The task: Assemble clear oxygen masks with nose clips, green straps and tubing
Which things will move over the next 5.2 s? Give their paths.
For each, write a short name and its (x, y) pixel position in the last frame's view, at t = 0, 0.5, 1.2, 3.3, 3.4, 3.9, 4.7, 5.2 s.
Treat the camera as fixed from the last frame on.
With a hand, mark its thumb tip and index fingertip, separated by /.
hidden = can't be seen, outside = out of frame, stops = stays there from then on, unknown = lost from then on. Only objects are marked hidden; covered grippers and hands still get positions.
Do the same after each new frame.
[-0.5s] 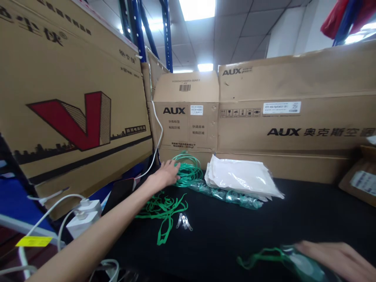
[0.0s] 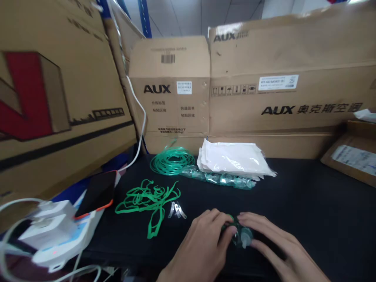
clear green oxygen mask: (242, 235) (251, 231) hidden (260, 229) (249, 226) (232, 220) (228, 224) (231, 235)
green elastic strap: (234, 226) (233, 231) (244, 236) (144, 191) (141, 191) hidden hidden hidden
metal nose clip: hidden hidden hidden hidden hidden hidden (220, 217) (220, 227)
left hand: (231, 229)/(237, 227) (231, 226)/(237, 220) (223, 224)/(226, 234) (132, 189)/(145, 187) (126, 194)/(145, 182) (218, 235)/(227, 218) (223, 230)/(223, 215) (220, 239)/(228, 241)
right hand: (250, 242)/(238, 223) (259, 239)/(246, 220) unknown

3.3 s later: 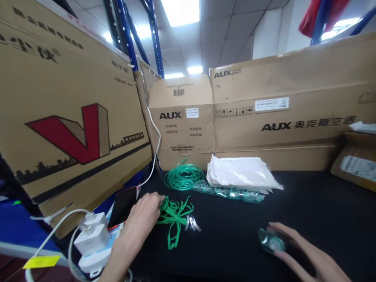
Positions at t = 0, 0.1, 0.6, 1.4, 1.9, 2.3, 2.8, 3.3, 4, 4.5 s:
clear green oxygen mask: (272, 240) (261, 238) (243, 229) (240, 234) (243, 242) (242, 246) (241, 240) (243, 246) (245, 234) (270, 213)
metal nose clip: hidden hidden hidden (233, 229) (234, 237) (232, 241) (234, 236) (236, 240) (224, 235) (209, 230)
left hand: (155, 201)/(165, 200) (151, 205)/(164, 195) (232, 244)/(239, 228) (236, 239)/(235, 226) (233, 245)/(241, 248) (229, 242)/(231, 240) (234, 249)/(238, 248) (236, 253)/(241, 255) (220, 242)/(223, 245) (233, 255)/(237, 255)
right hand: (280, 253)/(271, 228) (270, 249)/(262, 226) (252, 230)/(233, 219) (240, 243)/(232, 221) (243, 247)/(233, 237) (239, 245)/(231, 238) (241, 244)/(230, 235) (245, 248)/(230, 237) (247, 237)/(241, 222) (273, 218)/(267, 210)

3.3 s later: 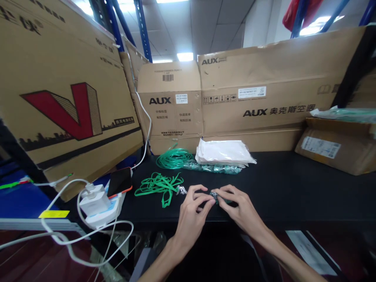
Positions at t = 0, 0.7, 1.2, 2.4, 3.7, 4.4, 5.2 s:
clear green oxygen mask: (219, 197) (221, 191) (243, 179) (238, 170) (242, 168) stops
metal nose clip: (214, 197) (206, 195) (194, 193) (194, 193) hidden (208, 175) (207, 178)
clear green oxygen mask: (191, 165) (191, 165) (191, 165) (195, 165) (205, 187) (216, 180) (216, 184)
left hand: (212, 200)/(216, 202) (201, 197)/(204, 200) (210, 204)/(214, 205) (195, 169)/(193, 163) (191, 190)/(193, 195) (203, 177)/(206, 180) (203, 177)/(207, 180)
right hand: (219, 198)/(209, 193) (221, 191)/(218, 183) (243, 181)/(240, 176) (234, 182)/(228, 173) (209, 201)/(202, 185) (210, 176)/(207, 176) (209, 176)/(208, 182)

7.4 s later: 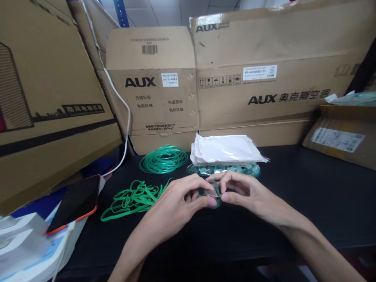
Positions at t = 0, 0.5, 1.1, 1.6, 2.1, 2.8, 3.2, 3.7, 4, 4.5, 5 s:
metal nose clip: (215, 196) (217, 198) (223, 203) (222, 208) (221, 205) (222, 204) (222, 198) (222, 194) (220, 193) (219, 189) (221, 186)
clear green oxygen mask: (213, 196) (217, 198) (221, 203) (222, 208) (223, 205) (221, 207) (221, 200) (221, 204) (221, 201) (222, 200) (225, 195)
left hand: (216, 201)/(215, 200) (214, 200)/(219, 203) (220, 205)/(219, 201) (219, 202)/(220, 208) (214, 193)/(222, 205) (220, 203)/(223, 211) (219, 201)/(220, 201) (218, 195)/(213, 200) (217, 194)/(218, 196) (216, 187)/(220, 190) (218, 187)/(220, 184)
right hand: (219, 198)/(226, 198) (222, 197)/(225, 189) (221, 213)/(226, 209) (223, 219)/(231, 217) (219, 216)/(223, 215) (224, 217)/(231, 220) (225, 204)/(221, 194) (221, 198)/(218, 192) (220, 205)/(224, 197) (225, 201)/(225, 192) (222, 194)/(226, 189)

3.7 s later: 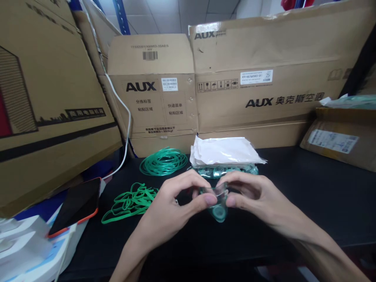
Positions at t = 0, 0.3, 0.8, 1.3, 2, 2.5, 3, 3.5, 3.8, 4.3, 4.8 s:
metal nose clip: (220, 194) (218, 194) (217, 190) (219, 186) (220, 186) (222, 188) (225, 190) (226, 190) (225, 198) (225, 206) (227, 211)
clear green oxygen mask: (219, 204) (219, 201) (220, 200) (223, 195) (223, 192) (224, 194) (225, 195) (224, 196) (224, 197) (223, 199) (224, 200)
left hand: (217, 195)/(212, 201) (216, 195)/(216, 197) (214, 188)/(218, 190) (216, 188)/(219, 185) (217, 189)/(219, 187) (219, 191)/(219, 188) (222, 191)/(223, 188) (222, 192)/(224, 189) (231, 209)/(230, 191) (225, 207)/(223, 211) (221, 204)/(225, 215)
right hand: (219, 198)/(216, 193) (218, 205)/(222, 197) (222, 201)/(223, 193) (220, 194)/(224, 190) (221, 195)/(224, 192) (223, 194)/(226, 194) (226, 201)/(228, 196) (225, 196)/(227, 197) (227, 203)/(230, 201) (227, 207)/(230, 209) (227, 220)/(229, 217)

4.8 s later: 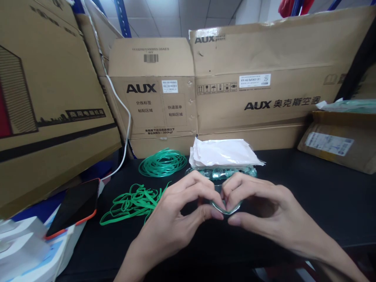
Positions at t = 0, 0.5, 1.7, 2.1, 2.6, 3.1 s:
metal nose clip: (226, 211) (229, 217) (230, 218) (232, 217) (231, 219) (228, 210)
clear green oxygen mask: (223, 201) (228, 208) (228, 209) (230, 208) (229, 210) (226, 202)
right hand: (226, 220)/(228, 218) (227, 212)/(235, 224) (228, 214)/(234, 230) (230, 214)/(236, 230) (228, 214)/(235, 231) (227, 213)/(231, 211)

